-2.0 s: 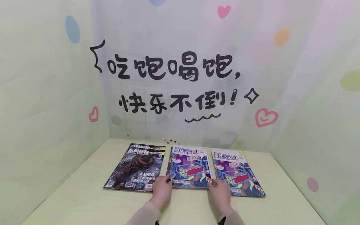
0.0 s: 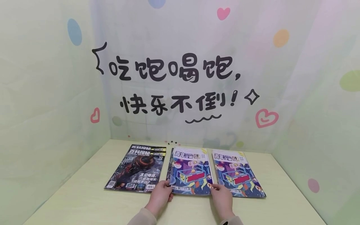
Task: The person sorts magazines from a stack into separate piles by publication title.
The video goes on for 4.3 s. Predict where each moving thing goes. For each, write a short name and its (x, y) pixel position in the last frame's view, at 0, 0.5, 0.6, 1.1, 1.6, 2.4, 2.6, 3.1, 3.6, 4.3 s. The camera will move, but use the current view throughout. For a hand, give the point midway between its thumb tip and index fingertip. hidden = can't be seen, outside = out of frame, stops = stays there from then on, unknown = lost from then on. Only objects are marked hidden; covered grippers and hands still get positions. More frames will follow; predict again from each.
purple illustrated magazine: (191, 170) (191, 172) (191, 172) (191, 174) (193, 173) (215, 170) (223, 170) (238, 175) (239, 179) (238, 178)
left hand: (165, 184) (164, 184) (164, 184) (165, 185) (167, 184) (191, 181) (199, 180) (215, 184) (219, 193) (219, 194)
right hand: (206, 186) (206, 187) (206, 187) (206, 188) (209, 187) (232, 186) (240, 185) (256, 190) (260, 195) (260, 195)

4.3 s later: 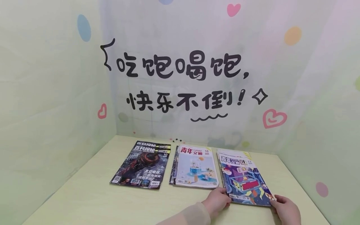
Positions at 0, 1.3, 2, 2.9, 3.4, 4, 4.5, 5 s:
white magazine with red title: (196, 166) (197, 166) (196, 165) (196, 166) (195, 170) stops
left hand: (223, 194) (178, 174) (172, 178) (172, 177) (168, 182) stops
right hand: (266, 197) (213, 180) (208, 182) (208, 183) (209, 185) stops

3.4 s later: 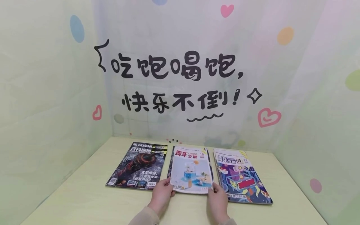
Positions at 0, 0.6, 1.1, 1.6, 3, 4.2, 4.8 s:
white magazine with red title: (191, 170) (191, 171) (191, 172) (190, 172) (197, 166) (241, 178) (243, 181)
left hand: (165, 182) (164, 183) (165, 183) (165, 183) (172, 179) (219, 191) (222, 198)
right hand: (206, 185) (207, 186) (207, 185) (204, 186) (212, 182) (260, 197) (265, 203)

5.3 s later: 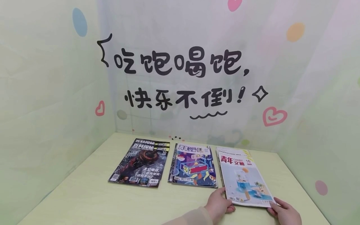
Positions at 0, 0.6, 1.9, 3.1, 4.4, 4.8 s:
left hand: (222, 194) (216, 191) (168, 175) (168, 176) (165, 179) (165, 180)
right hand: (266, 199) (263, 190) (206, 182) (205, 183) (208, 185) (207, 186)

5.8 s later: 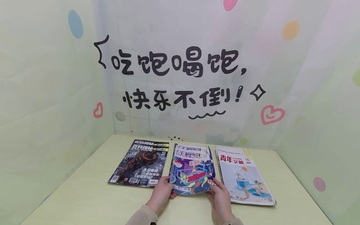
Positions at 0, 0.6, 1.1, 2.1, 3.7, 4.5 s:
purple illustrated magazine: (192, 171) (192, 171) (193, 168) (225, 172) (246, 184) (247, 184)
left hand: (165, 181) (166, 181) (167, 180) (199, 183) (222, 197) (184, 177)
right hand: (206, 181) (207, 185) (209, 185) (244, 190) unknown

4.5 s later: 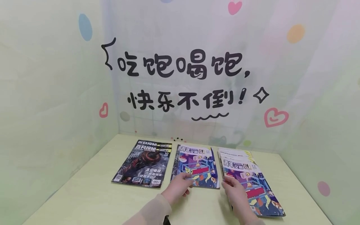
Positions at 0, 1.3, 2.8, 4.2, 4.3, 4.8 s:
left hand: (187, 177) (173, 173) (166, 179) stops
right hand: (218, 178) (207, 180) (207, 179) (208, 184) stops

